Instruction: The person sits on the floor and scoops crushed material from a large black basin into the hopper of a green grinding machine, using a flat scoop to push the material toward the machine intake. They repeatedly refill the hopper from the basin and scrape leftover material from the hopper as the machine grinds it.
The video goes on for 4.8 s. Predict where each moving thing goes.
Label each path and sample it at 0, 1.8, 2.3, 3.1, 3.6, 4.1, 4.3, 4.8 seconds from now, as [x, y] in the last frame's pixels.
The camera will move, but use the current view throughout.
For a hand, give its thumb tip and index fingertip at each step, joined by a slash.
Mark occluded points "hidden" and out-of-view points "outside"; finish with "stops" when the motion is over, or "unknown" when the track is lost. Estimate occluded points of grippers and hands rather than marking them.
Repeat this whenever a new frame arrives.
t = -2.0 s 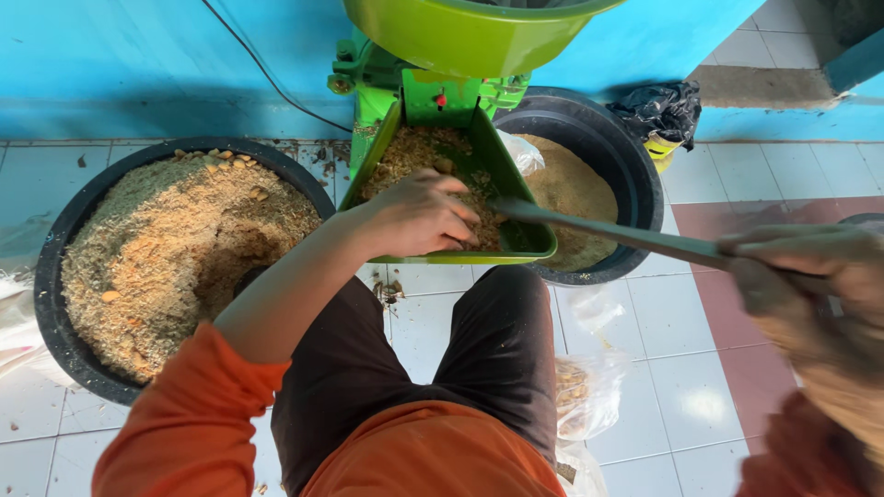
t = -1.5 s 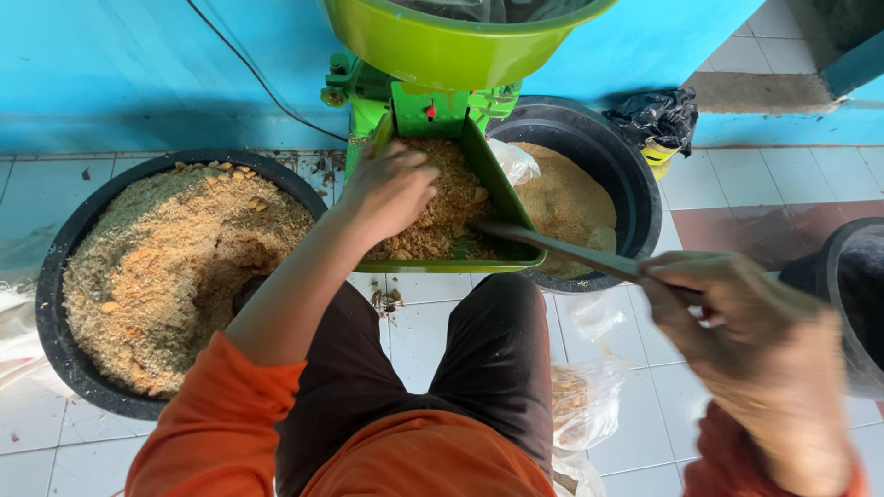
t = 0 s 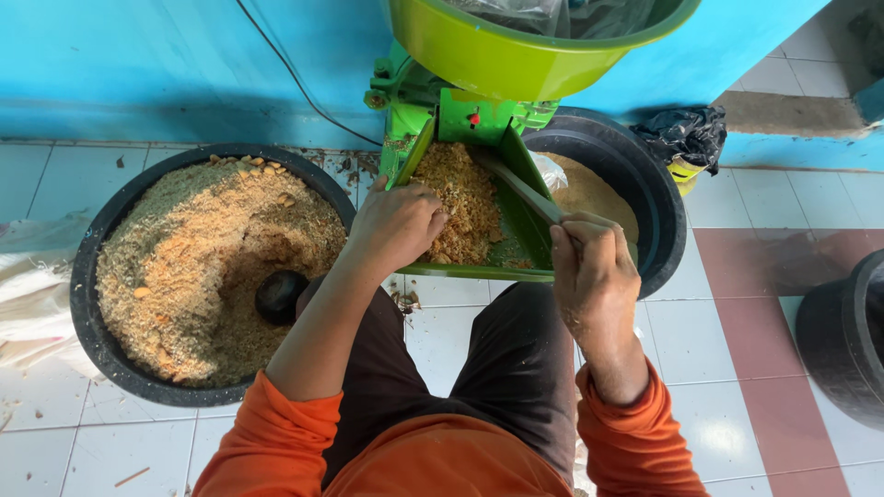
flat wooden spatula: [522, 189] hidden hidden [640, 258] [605, 262] [544, 211] [543, 216] [527, 187]

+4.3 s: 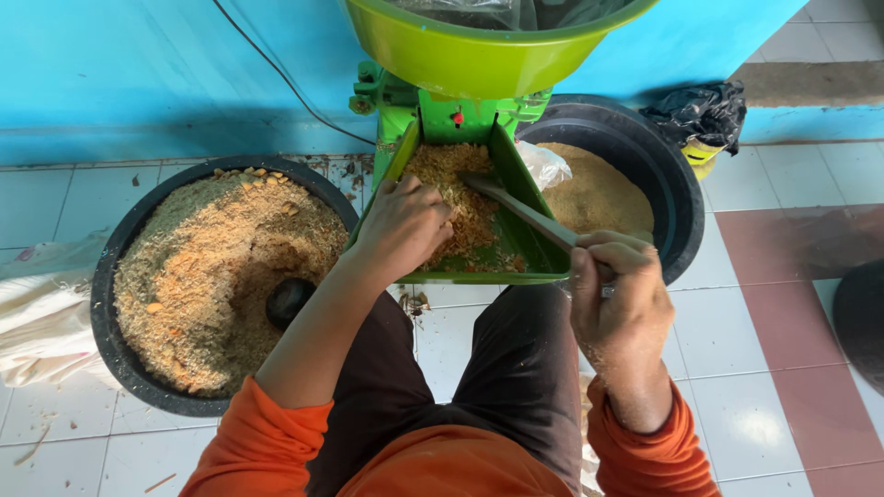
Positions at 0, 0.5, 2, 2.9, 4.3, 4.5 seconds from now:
flat wooden spatula: [529, 217] [510, 187] [512, 210] [477, 194] [523, 227] [498, 208]
left hand: [446, 236]/[442, 219] [438, 233]/[436, 220] [425, 207]/[424, 207] [428, 208]/[418, 219] [427, 182]/[418, 197] [421, 210]/[416, 209]
right hand: [570, 240]/[589, 238] [542, 230]/[559, 230] [532, 240]/[549, 237] [502, 242]/[513, 237] [567, 271]/[586, 267] [533, 256]/[552, 251]

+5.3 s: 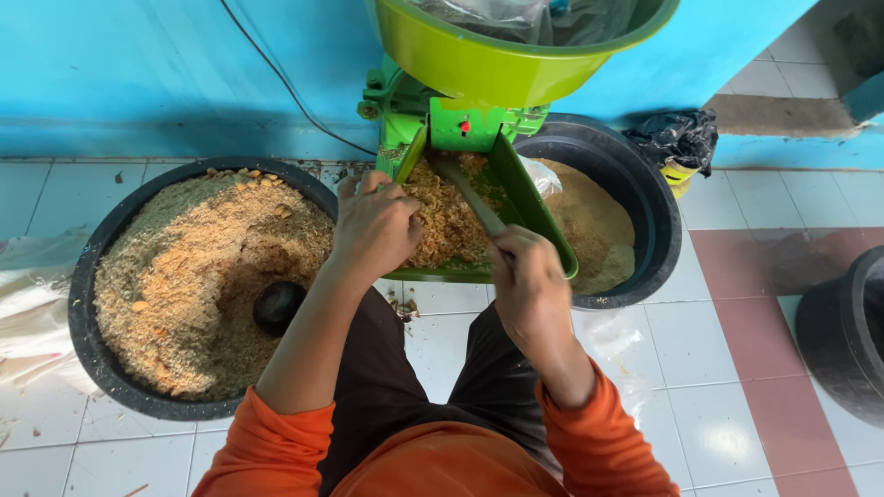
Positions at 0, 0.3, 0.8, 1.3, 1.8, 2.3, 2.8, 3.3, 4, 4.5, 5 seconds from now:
flat wooden spatula: [477, 204] [543, 221] [561, 240] [536, 223] [524, 212] [518, 204] [508, 210] [493, 202] [491, 204] [562, 228] [518, 206]
left hand: [412, 224]/[413, 212] [413, 221]/[418, 211] [428, 219]/[424, 212] [407, 190]/[410, 196] [415, 185]/[414, 196] [422, 183]/[422, 186] [411, 205]/[420, 206] [422, 202]/[409, 204] [429, 209]/[411, 223] [445, 241]/[435, 212] [441, 256]/[440, 218]
right hand: [494, 247]/[507, 241] [584, 263]/[603, 264] [639, 277]/[665, 274] [576, 266]/[592, 263] [550, 245]/[562, 241] [540, 240]/[550, 236] [534, 248]/[548, 244] [513, 244]/[522, 238] [508, 250]/[516, 244] [618, 273]/[640, 270] [547, 241]/[556, 243]

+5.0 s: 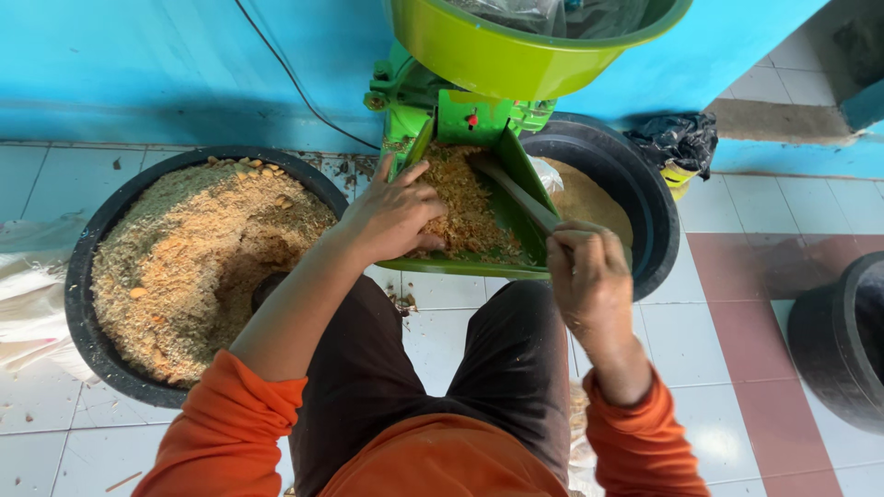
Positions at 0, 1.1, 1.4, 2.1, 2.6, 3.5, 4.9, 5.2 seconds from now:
flat wooden spatula: [524, 200] [577, 249] [588, 254] [595, 261] [530, 214] [490, 195] [512, 212] [490, 201]
left hand: [443, 250]/[442, 212] [421, 212]/[423, 207] [404, 214]/[409, 217] [456, 202]/[445, 200] [413, 208]/[405, 209] [419, 215]/[408, 211] [407, 215]/[411, 209] [415, 216]/[408, 212]
right hand: [551, 236]/[560, 237] [649, 296]/[670, 296] [664, 301]/[682, 299] [674, 312]/[693, 310] [559, 254]/[573, 250] [502, 238]/[509, 231] [544, 246]/[558, 241] [518, 232]/[532, 226]

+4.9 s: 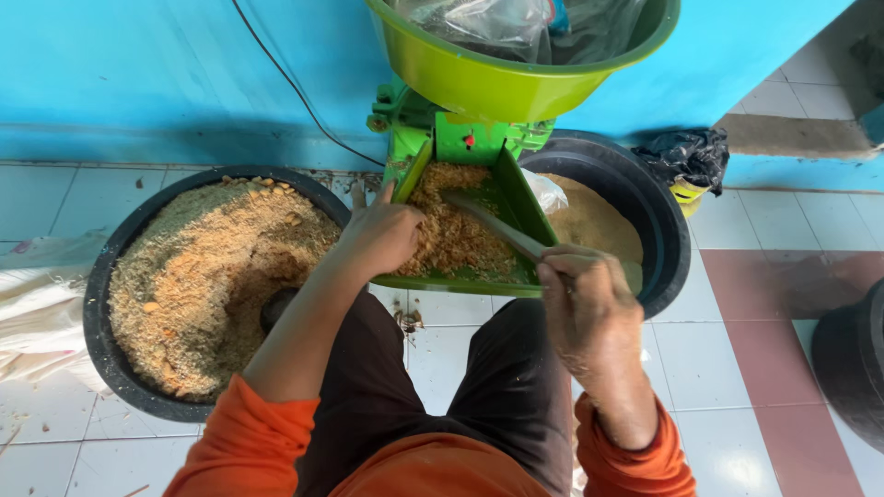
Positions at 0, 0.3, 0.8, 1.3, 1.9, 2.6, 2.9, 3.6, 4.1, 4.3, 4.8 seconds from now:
flat wooden spatula: [504, 231] [482, 220] [475, 222] [521, 225] [494, 208] [479, 233] [481, 212] [572, 269] [514, 211] [505, 209] [493, 204]
left hand: [408, 232]/[413, 227] [416, 233]/[410, 229] [421, 235]/[406, 244] [422, 240]/[412, 235] [420, 243]/[407, 236] [394, 236]/[397, 243] [400, 223]/[408, 229] [444, 222]/[432, 230] [433, 243]/[431, 248] stops
right hand: [537, 264]/[550, 260] [511, 250]/[523, 244] [489, 266]/[497, 261] [549, 270]/[559, 267] [519, 243]/[530, 236] [510, 271]/[524, 265] [506, 260]/[515, 256] [640, 307]/[663, 300] [542, 256]/[552, 253] [519, 252]/[526, 246] [514, 239]/[522, 235]

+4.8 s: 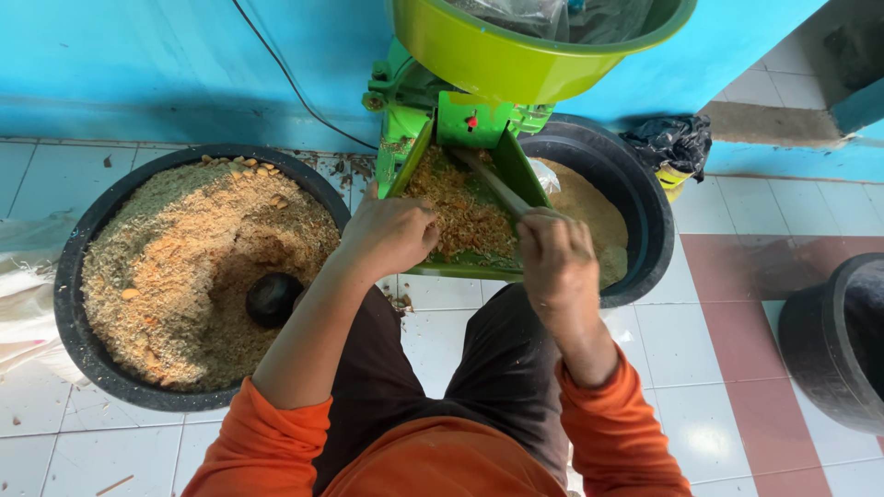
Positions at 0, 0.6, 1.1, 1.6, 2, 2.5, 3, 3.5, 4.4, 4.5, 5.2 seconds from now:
flat wooden spatula: [499, 188] [525, 204] [534, 235] [483, 201] [503, 211] [516, 203] [565, 257] [515, 206] [495, 223] [488, 207] [498, 203]
left hand: [430, 230]/[426, 229] [412, 223]/[408, 235] [411, 193]/[409, 205] [391, 227]/[388, 235] [392, 211]/[384, 234] [429, 165]/[432, 174] [454, 152]/[455, 160] [428, 167]/[438, 166] [437, 229]/[402, 255] [436, 228]/[410, 247] [428, 231]/[410, 247]
right hand: [519, 223]/[528, 220] [567, 240]/[576, 235] [586, 276]/[603, 271] [505, 250]/[520, 242] [522, 241]/[535, 239] [529, 243]/[540, 238] [613, 315]/[636, 310] [546, 261]/[558, 256] [551, 262]/[567, 260] [525, 259]/[538, 256] [521, 250]/[532, 245]

